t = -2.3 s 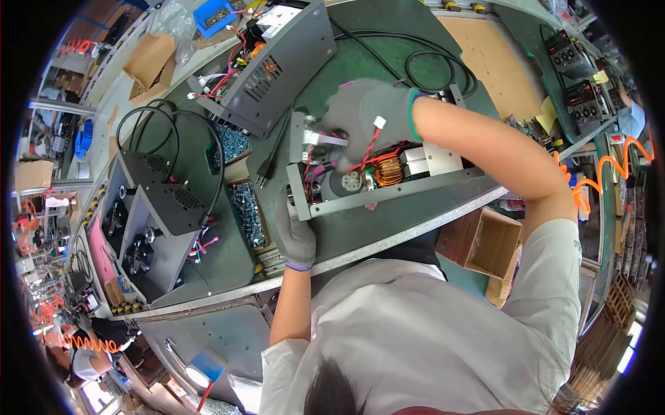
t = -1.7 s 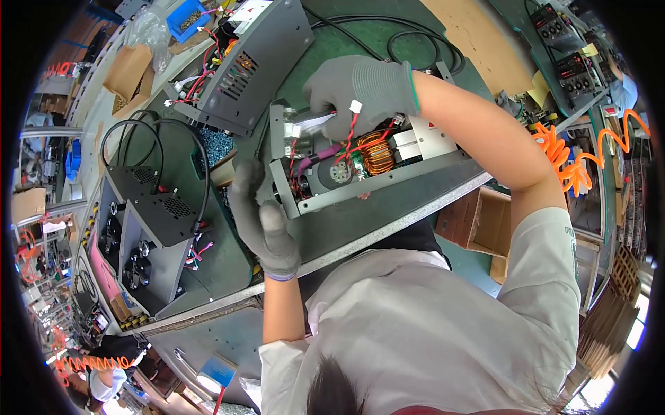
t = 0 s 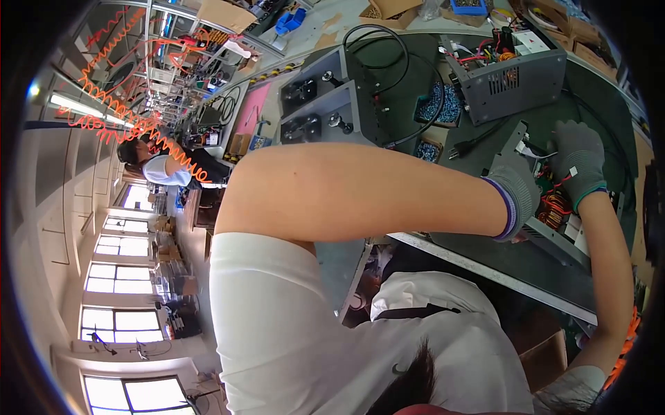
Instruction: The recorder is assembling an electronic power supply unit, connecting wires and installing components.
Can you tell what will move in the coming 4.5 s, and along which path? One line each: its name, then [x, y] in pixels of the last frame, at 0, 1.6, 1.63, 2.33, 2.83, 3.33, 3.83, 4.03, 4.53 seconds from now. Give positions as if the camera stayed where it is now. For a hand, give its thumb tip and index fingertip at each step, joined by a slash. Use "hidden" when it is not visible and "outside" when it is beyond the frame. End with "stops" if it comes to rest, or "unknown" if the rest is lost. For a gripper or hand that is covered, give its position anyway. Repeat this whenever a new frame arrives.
open grey power supply chassis with copper coil: [556, 202] [543, 206] [543, 209] [551, 208] [551, 211] [548, 213] stops
white and purple ribbon cable: [540, 155] [540, 155] [540, 155] [541, 154] [532, 155] [500, 158] [495, 128] stops
left hand: [510, 216]/[509, 203] [516, 207]/[520, 175] [516, 199]/[519, 167] [509, 163]/[528, 136] [519, 153]/[515, 140] [521, 163]/[516, 149] [523, 141]/[520, 125] stops
right hand: [557, 144]/[563, 137] [542, 136]/[542, 120] [541, 137]/[542, 122] [550, 167]/[548, 154] [554, 177]/[532, 149] [537, 168]/[536, 161] [520, 182]/[522, 176] [518, 182]/[520, 178] [525, 181]/[530, 179]

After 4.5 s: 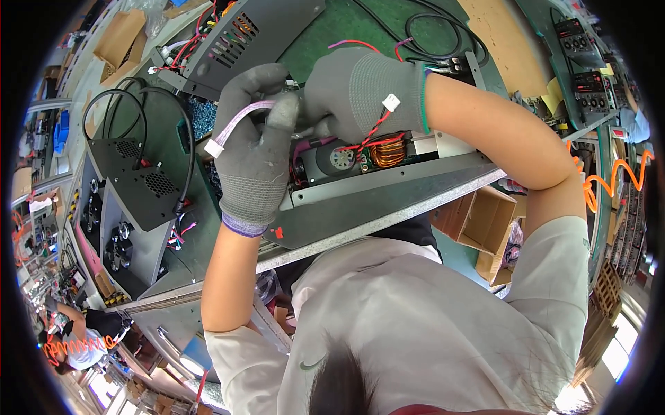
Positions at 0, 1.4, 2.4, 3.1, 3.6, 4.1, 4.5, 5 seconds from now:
open grey power supply chassis with copper coil: [382, 143] [381, 141] [383, 143] [396, 138] [393, 138] [388, 140] [393, 136] [392, 133]
white and purple ribbon cable: [237, 117] [235, 118] [237, 117] [254, 111] [246, 109] [263, 97] [261, 103] [263, 140]
short black cable with white connectors: hidden hidden hidden hidden hidden [319, 102] [343, 100] [329, 102]
left hand: [290, 98]/[276, 76] [290, 97]/[277, 78] [291, 98]/[282, 76] [306, 92]/[299, 71] [299, 89]/[295, 72] [241, 84]/[280, 62] [249, 84]/[264, 72] [300, 116]/[297, 104]
right hand: [329, 126]/[334, 117] [319, 138]/[325, 121] [330, 129]/[333, 116] [345, 111]/[344, 94] [332, 114]/[335, 100] [310, 139]/[333, 127] [329, 135]/[320, 121] [315, 141]/[327, 107]

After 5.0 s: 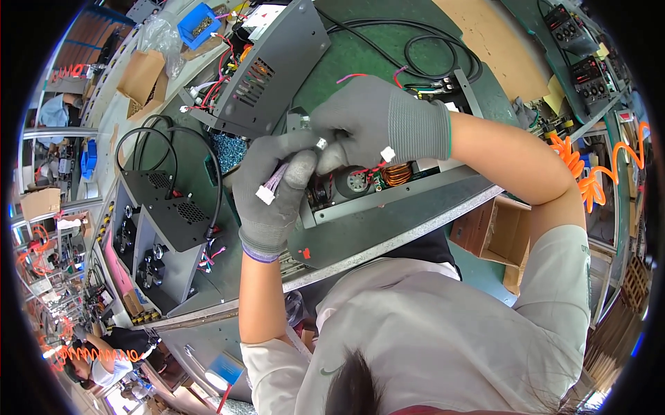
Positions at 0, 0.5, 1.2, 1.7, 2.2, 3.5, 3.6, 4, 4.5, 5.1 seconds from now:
open grey power supply chassis with copper coil: [387, 160] [381, 157] [370, 149] [384, 159] [391, 166] stops
white and purple ribbon cable: [279, 174] [274, 171] [277, 168] [278, 161] [283, 166] [284, 162] [286, 165] [328, 159] [326, 133] [325, 134]
short black cable with white connectors: [331, 138] [338, 136] [330, 148] [338, 123] [327, 118] [312, 117] hidden hidden hidden hidden
left hand: [305, 153]/[304, 142] [302, 150]/[305, 148] [317, 155]/[305, 145] [295, 142]/[267, 113] [293, 141]/[284, 107] [293, 134]/[281, 100] [298, 134]/[282, 102] [331, 134]/[293, 82] [313, 138]/[286, 92] [313, 141]/[285, 95]
right hand: [321, 173]/[330, 142] [329, 155]/[339, 132] [346, 155]/[327, 137] [349, 124]/[351, 115] [337, 121]/[341, 112] [316, 118]/[327, 107] [306, 114]/[325, 102] [346, 165]/[351, 150] [340, 122]/[333, 119] [347, 122]/[340, 129]

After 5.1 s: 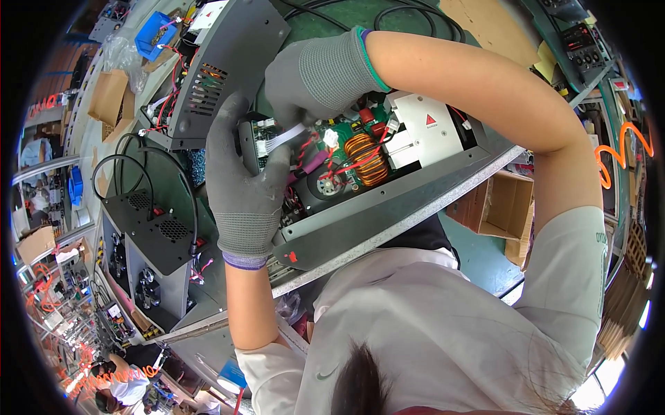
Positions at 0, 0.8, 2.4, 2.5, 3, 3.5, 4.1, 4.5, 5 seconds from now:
white and purple ribbon cable: [285, 137] [284, 137] [269, 143] stops
left hand: [275, 146]/[237, 100] [275, 162]/[251, 104] [278, 163]/[253, 103] [279, 161]/[252, 105] [280, 163]/[254, 106] [280, 166]/[256, 106] [276, 163]/[254, 111] [273, 163]/[254, 110] [345, 178]/[328, 153]
right hand: [312, 116]/[307, 125] [318, 112]/[312, 118] [325, 109]/[323, 114] [325, 109]/[323, 114] [336, 107]/[326, 112] [335, 112]/[331, 114] [311, 114]/[309, 99] [316, 122]/[317, 108] [254, 52]/[250, 39]

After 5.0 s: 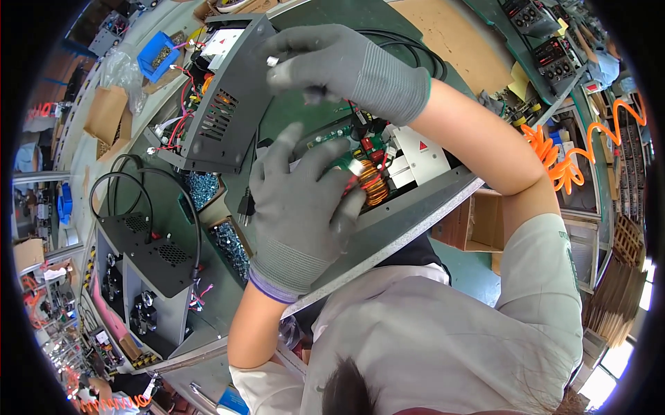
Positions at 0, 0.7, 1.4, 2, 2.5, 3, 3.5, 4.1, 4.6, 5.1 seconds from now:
short black cable with white connectors: [285, 58] [268, 174] [310, 191] [309, 180] [315, 181] [321, 183] [328, 184] [314, 186] [312, 188] [316, 185]
red and black twisted wire with white plug: [350, 183] [333, 206] [318, 226] [330, 219] [328, 219] [323, 224] [317, 229] stops
left hand: [352, 197]/[336, 176] [281, 212]/[264, 203] [301, 249]/[294, 236] [305, 221]/[291, 204] [308, 208]/[294, 202] [313, 209]/[296, 199] [302, 210]/[278, 185] [306, 237]/[254, 204] [302, 235]/[254, 199] [308, 238]/[256, 200]
right hand: [276, 80]/[267, 68] [274, 193]/[273, 171] [328, 183]/[322, 175] [326, 182]/[326, 169] [313, 182]/[314, 175] [337, 188]/[335, 179] [320, 180]/[318, 177] [320, 179]/[324, 174] [323, 180]/[327, 174] [327, 176]/[326, 171]

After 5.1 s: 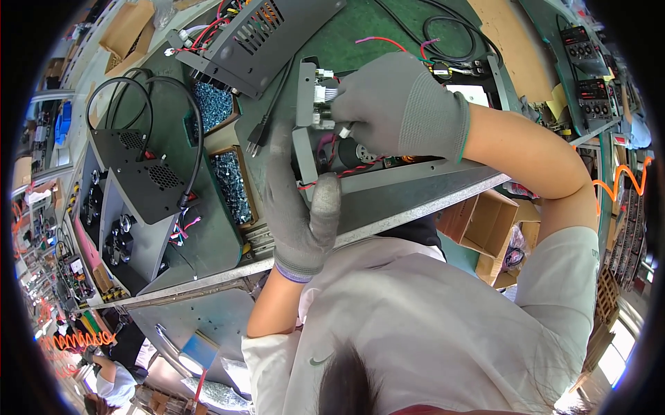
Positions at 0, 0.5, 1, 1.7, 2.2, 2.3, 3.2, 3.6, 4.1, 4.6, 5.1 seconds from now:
short black cable with white connectors: [349, 127] [354, 126] [350, 127] [351, 118] [351, 111] [346, 107] [358, 136] [356, 127] [343, 122] [357, 127] [353, 121]
red and black twisted wire with white plug: [346, 172] [346, 172] [346, 172] [346, 172] [346, 172] [346, 172] [327, 159] [321, 147] hidden hidden hidden
left hand: [337, 177]/[281, 123] [341, 179]/[285, 120] [336, 179]/[280, 120] [335, 180]/[281, 125] [331, 175]/[275, 122] [333, 177]/[276, 122] [313, 180]/[292, 157] [314, 158]/[299, 151] [279, 147]/[267, 118] [285, 144]/[283, 114] [288, 144]/[292, 118]
right hand: [364, 120]/[364, 115] [365, 120]/[365, 117] [361, 121]/[359, 117] [343, 120]/[348, 114] [359, 114]/[354, 105] [354, 116]/[349, 109] [342, 157]/[335, 140] [334, 145]/[332, 130] [352, 116]/[350, 111] [352, 116]/[351, 110] [345, 129]/[357, 126]

